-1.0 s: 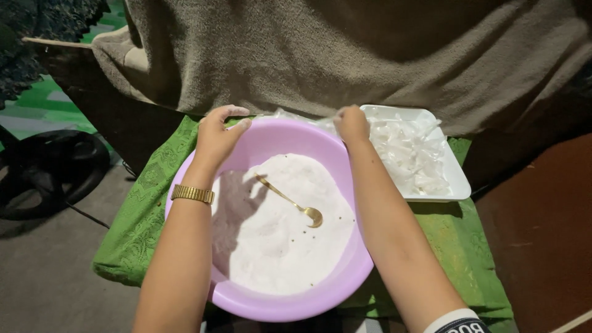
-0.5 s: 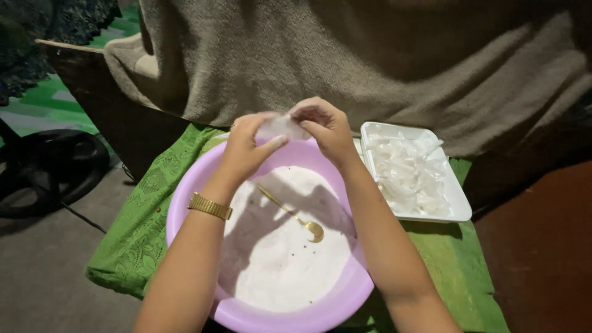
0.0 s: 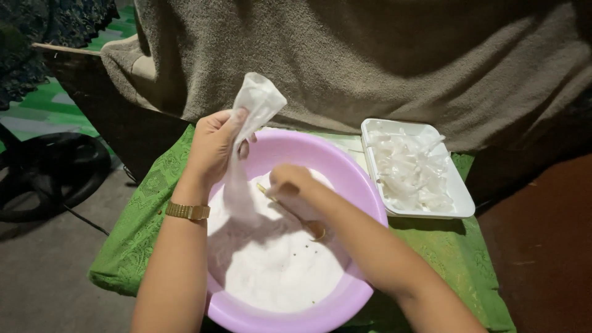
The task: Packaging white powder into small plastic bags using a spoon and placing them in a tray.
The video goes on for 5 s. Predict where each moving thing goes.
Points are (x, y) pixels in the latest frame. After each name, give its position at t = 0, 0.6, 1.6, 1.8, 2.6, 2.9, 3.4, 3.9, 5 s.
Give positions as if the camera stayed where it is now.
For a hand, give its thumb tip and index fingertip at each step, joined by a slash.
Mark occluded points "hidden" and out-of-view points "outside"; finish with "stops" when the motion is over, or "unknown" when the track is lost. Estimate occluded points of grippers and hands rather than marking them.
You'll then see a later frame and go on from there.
gold long-handled spoon: (294, 215) (280, 160) (347, 109) (345, 107) (287, 181) (296, 174) (352, 114) (359, 109) (293, 214)
small clear plastic bag: (244, 139) (238, 145) (243, 162) (243, 164) (251, 155) (255, 158) (258, 163) (260, 159) (297, 121)
left hand: (246, 112)/(250, 121) (249, 117)/(251, 124) (264, 137)/(257, 155) (268, 138)/(262, 157) (254, 121)/(259, 126) (261, 124)/(264, 142) (269, 134)/(268, 153) (266, 133)/(268, 134) (280, 143)/(274, 158)
right hand: (264, 197)/(275, 189) (282, 125)/(283, 135) (392, 86)/(376, 92) (388, 83)/(372, 90) (281, 159)/(279, 151) (304, 136)/(304, 137) (398, 93)/(390, 93) (416, 89)/(399, 83) (321, 115)/(363, 67)

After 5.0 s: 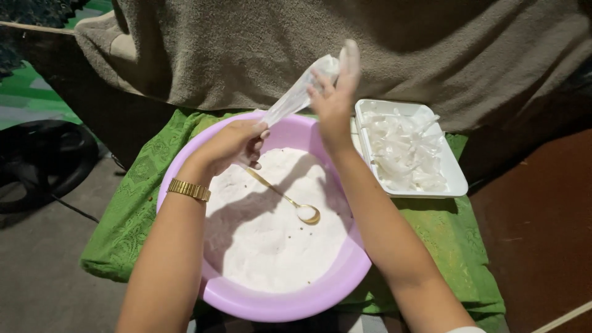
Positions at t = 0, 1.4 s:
small clear plastic bag: (289, 102) (265, 118)
left hand: (271, 124)/(266, 140) (264, 113)/(266, 118)
right hand: (313, 94)/(356, 42) (265, 114)/(271, 119)

